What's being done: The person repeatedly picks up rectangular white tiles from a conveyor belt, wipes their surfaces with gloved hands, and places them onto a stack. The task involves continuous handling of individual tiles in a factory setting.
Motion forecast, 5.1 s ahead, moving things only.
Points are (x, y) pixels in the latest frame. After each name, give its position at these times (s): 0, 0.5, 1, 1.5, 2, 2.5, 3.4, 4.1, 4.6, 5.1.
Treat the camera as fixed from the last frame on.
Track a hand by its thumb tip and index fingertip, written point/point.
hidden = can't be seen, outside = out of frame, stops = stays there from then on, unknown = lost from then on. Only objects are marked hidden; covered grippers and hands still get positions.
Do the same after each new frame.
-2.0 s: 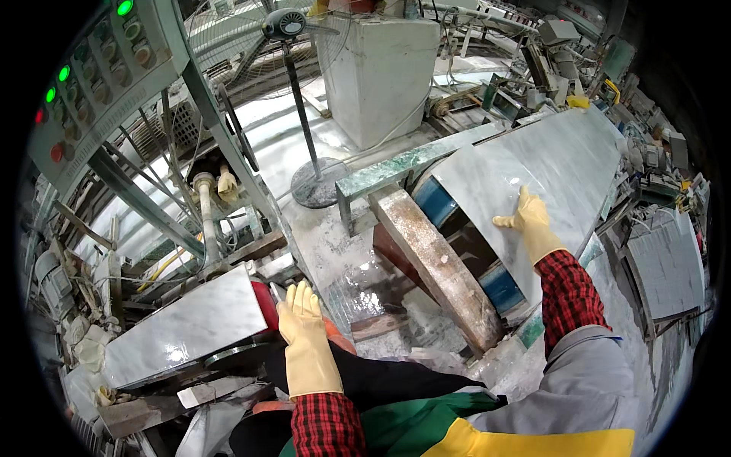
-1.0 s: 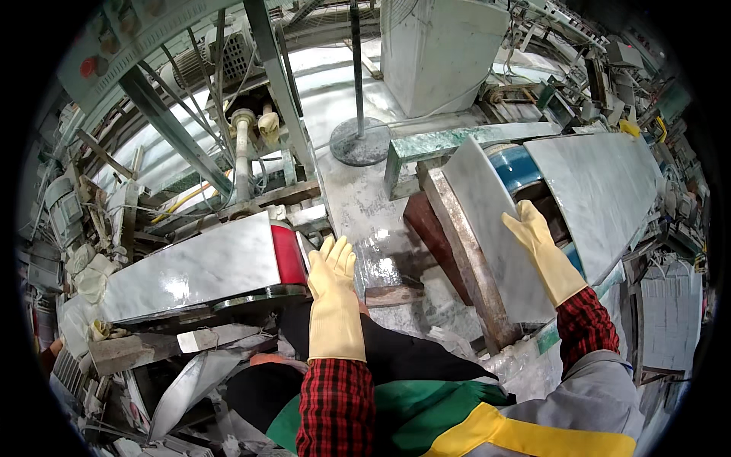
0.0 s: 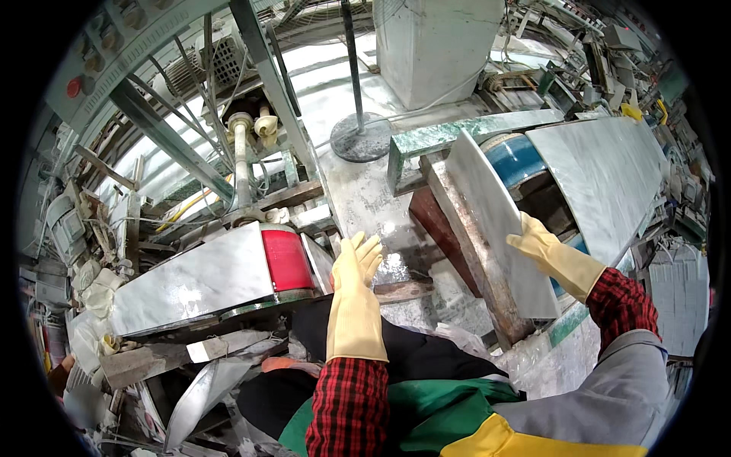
white marble tile: (500, 222) (486, 228) stops
left hand: (343, 238)/(361, 234) (353, 236)/(370, 234) (372, 232)/(382, 233) (372, 234)/(381, 234) (375, 236)/(381, 234) stops

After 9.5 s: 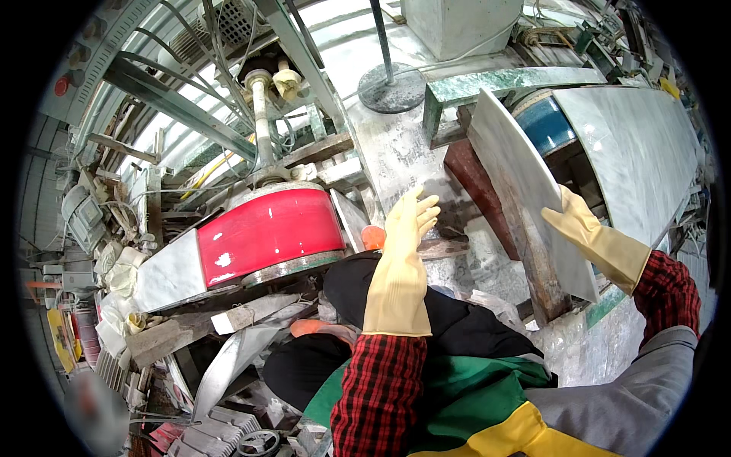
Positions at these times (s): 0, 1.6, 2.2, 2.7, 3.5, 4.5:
white marble tile: (528, 191) (291, 261) (259, 269) (233, 281) (189, 294) (242, 257)
left hand: (416, 190)/(422, 189) (399, 220)/(413, 196) (323, 232)/(330, 220) (299, 236)/(304, 216) (327, 222)/(329, 209) (377, 214)/(376, 204)
right hand: (546, 213)/(544, 191) (447, 196)/(436, 180) (451, 180)/(445, 176) (406, 157)/(405, 150) (318, 182)/(327, 177) (573, 173)/(598, 148)

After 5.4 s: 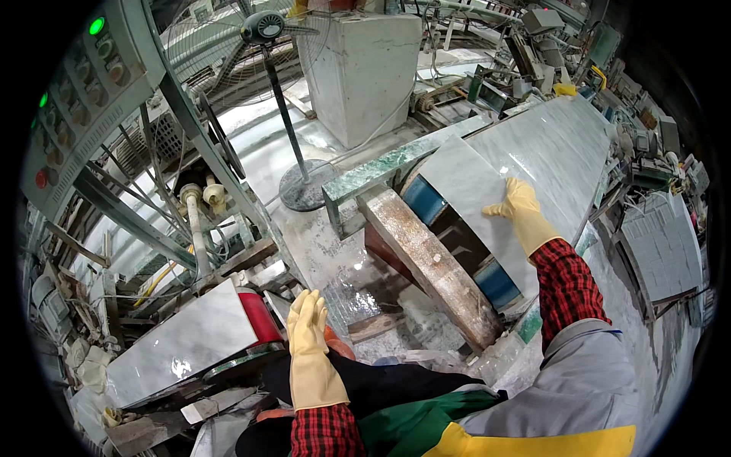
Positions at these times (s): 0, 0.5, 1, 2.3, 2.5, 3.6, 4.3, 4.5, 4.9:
white marble tile: (484, 208) (482, 226) (461, 244) stops
left hand: (308, 298)/(306, 292) (315, 294)/(311, 288) (312, 297)/(309, 290) (325, 275)/(325, 276) (325, 280)/(325, 281) stops
right hand: (488, 214)/(510, 181) (476, 215)/(484, 196) (451, 238)/(455, 221) (461, 268)/(455, 246) stops

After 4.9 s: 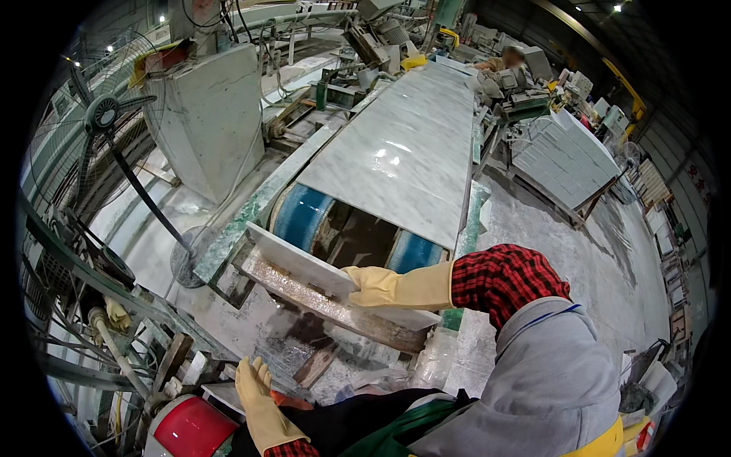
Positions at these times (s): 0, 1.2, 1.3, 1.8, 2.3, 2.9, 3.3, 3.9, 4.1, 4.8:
white marble tile: (333, 281) (333, 282) (333, 283) (334, 281) (335, 281) (334, 280) (334, 281) (333, 281) (334, 282) (273, 341)
left hand: (242, 359)/(246, 357) (243, 359)/(245, 357) (244, 359)/(246, 357) (242, 360)/(244, 357) (243, 358)/(244, 356) (242, 359)/(245, 356) (242, 359)/(244, 356) (240, 360)/(244, 356) (241, 361)/(244, 357) (261, 360)/(260, 355)
right hand: (353, 296)/(341, 279) (354, 297)/(343, 281) (354, 298)/(342, 281) (353, 298)/(342, 279) (354, 299)/(340, 278) (352, 299)/(341, 278) (353, 298)/(341, 279) (352, 296)/(346, 281) (353, 295)/(350, 283) (331, 306)/(324, 291)

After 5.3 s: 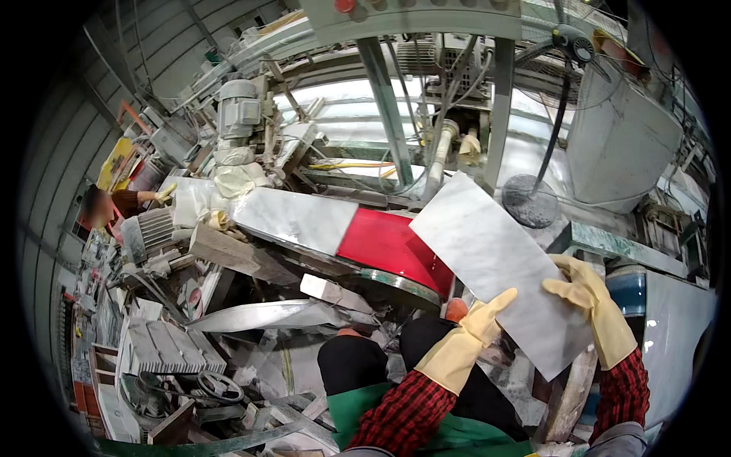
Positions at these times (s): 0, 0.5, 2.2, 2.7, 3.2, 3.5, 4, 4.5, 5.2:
white marble tile: (505, 268) (431, 260) (454, 248) (531, 281) stops
left hand: (513, 292)/(518, 280) (477, 295)/(474, 269) (498, 304)/(499, 284) (479, 276)/(487, 273) (478, 270)/(487, 267) (471, 268)/(480, 264) (467, 266)/(474, 261) (459, 265)/(468, 261) (449, 263)/(456, 258)
right hand: (548, 285)/(548, 263) (548, 299)/(552, 285) (496, 265)/(508, 263) (563, 316)/(576, 299) (624, 354)/(646, 345) stops

